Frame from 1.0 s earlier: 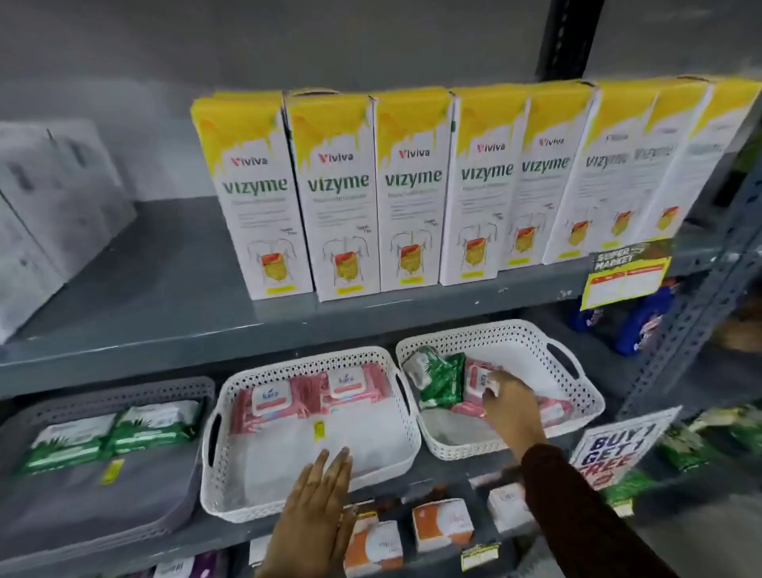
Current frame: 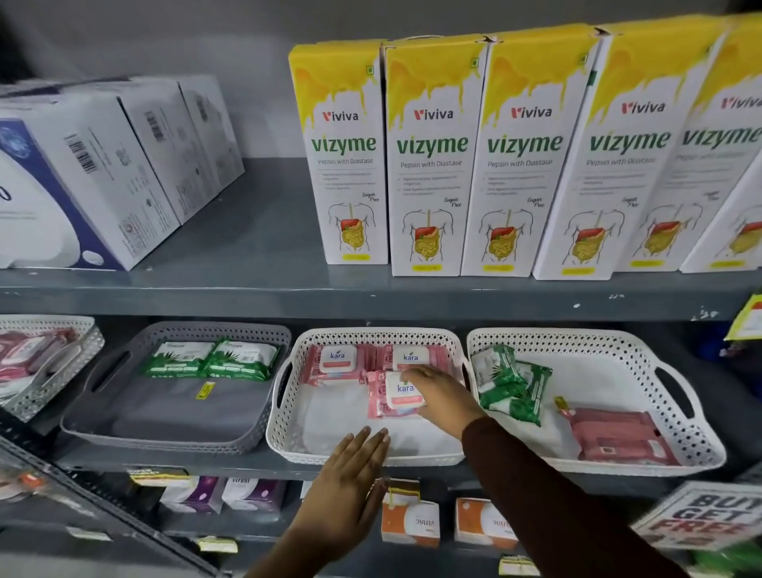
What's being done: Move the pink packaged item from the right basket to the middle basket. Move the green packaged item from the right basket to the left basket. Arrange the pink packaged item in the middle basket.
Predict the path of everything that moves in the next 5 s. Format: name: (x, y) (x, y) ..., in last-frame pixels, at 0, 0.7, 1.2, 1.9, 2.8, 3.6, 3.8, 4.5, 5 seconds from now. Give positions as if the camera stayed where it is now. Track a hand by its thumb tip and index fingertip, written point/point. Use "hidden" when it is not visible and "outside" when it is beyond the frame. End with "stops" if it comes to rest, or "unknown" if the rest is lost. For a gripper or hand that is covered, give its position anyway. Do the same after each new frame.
pink Kara wipes pack: (619, 436) (593, 414) (546, 355) (333, 402) stops
green wipes pack: (497, 373) (497, 373) (497, 373) (497, 373) (377, 353) (226, 380) (209, 384) (225, 380) (225, 380)
green wipes pack: (523, 394) (523, 394) (523, 394) (523, 394) (523, 394) (523, 394) (523, 394) (512, 383) (348, 353)
left hand: (386, 478)/(389, 437) (451, 481)/(446, 457) (352, 467)/(354, 443) (373, 477)/(371, 434) (289, 430)/(300, 423) (211, 386)/(191, 393) (253, 385)/(236, 363) (305, 471)/(311, 440) (191, 462)/(202, 432)
right hand: (426, 409)/(403, 376) (578, 429)/(597, 416) (574, 375)/(570, 351) (397, 369)/(392, 353) (373, 363)/(390, 351) (360, 400)/(356, 383) (443, 402)/(430, 384) (510, 379)/(521, 388) (348, 346)/(376, 327)

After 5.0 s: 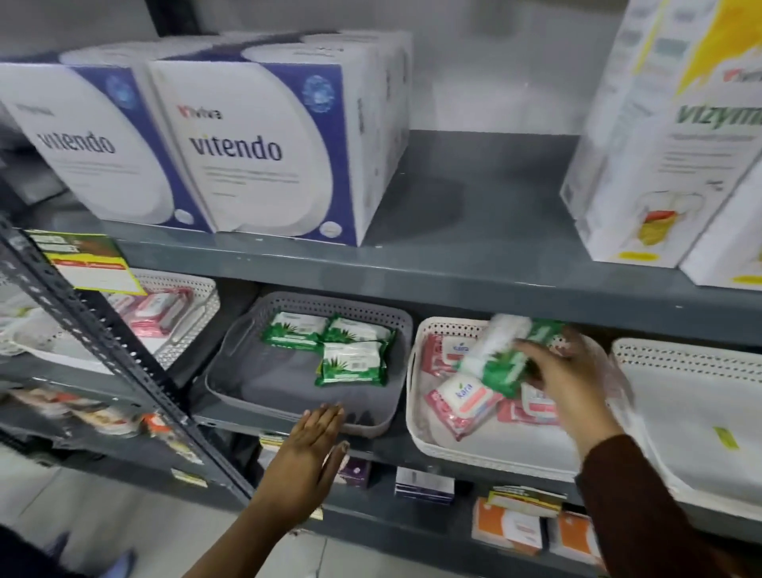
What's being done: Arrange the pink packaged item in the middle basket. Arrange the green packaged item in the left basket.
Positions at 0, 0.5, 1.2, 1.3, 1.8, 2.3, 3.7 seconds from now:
pink Kara wipes pack: (464, 399) (464, 399) (464, 399) (464, 399) (464, 399) (463, 389) (448, 398)
green wipes pack: (351, 362) (351, 362) (344, 374) (344, 375) (332, 367) (342, 373) (342, 373)
green wipes pack: (510, 352) (288, 345) (278, 366) (276, 367) (264, 358) (275, 362) (275, 362)
left hand: (346, 443)/(343, 412) (267, 429)/(276, 403) (272, 386)/(291, 362) (254, 374)/(290, 352) (288, 360)/(295, 345) (486, 401)/(464, 372) (474, 384)/(465, 347)
right hand: (514, 345)/(537, 326) (301, 355)/(310, 346) (352, 390)/(334, 358) (348, 392)/(334, 357) (307, 386)/(324, 354) (517, 404)/(515, 376) (513, 395)/(522, 361)

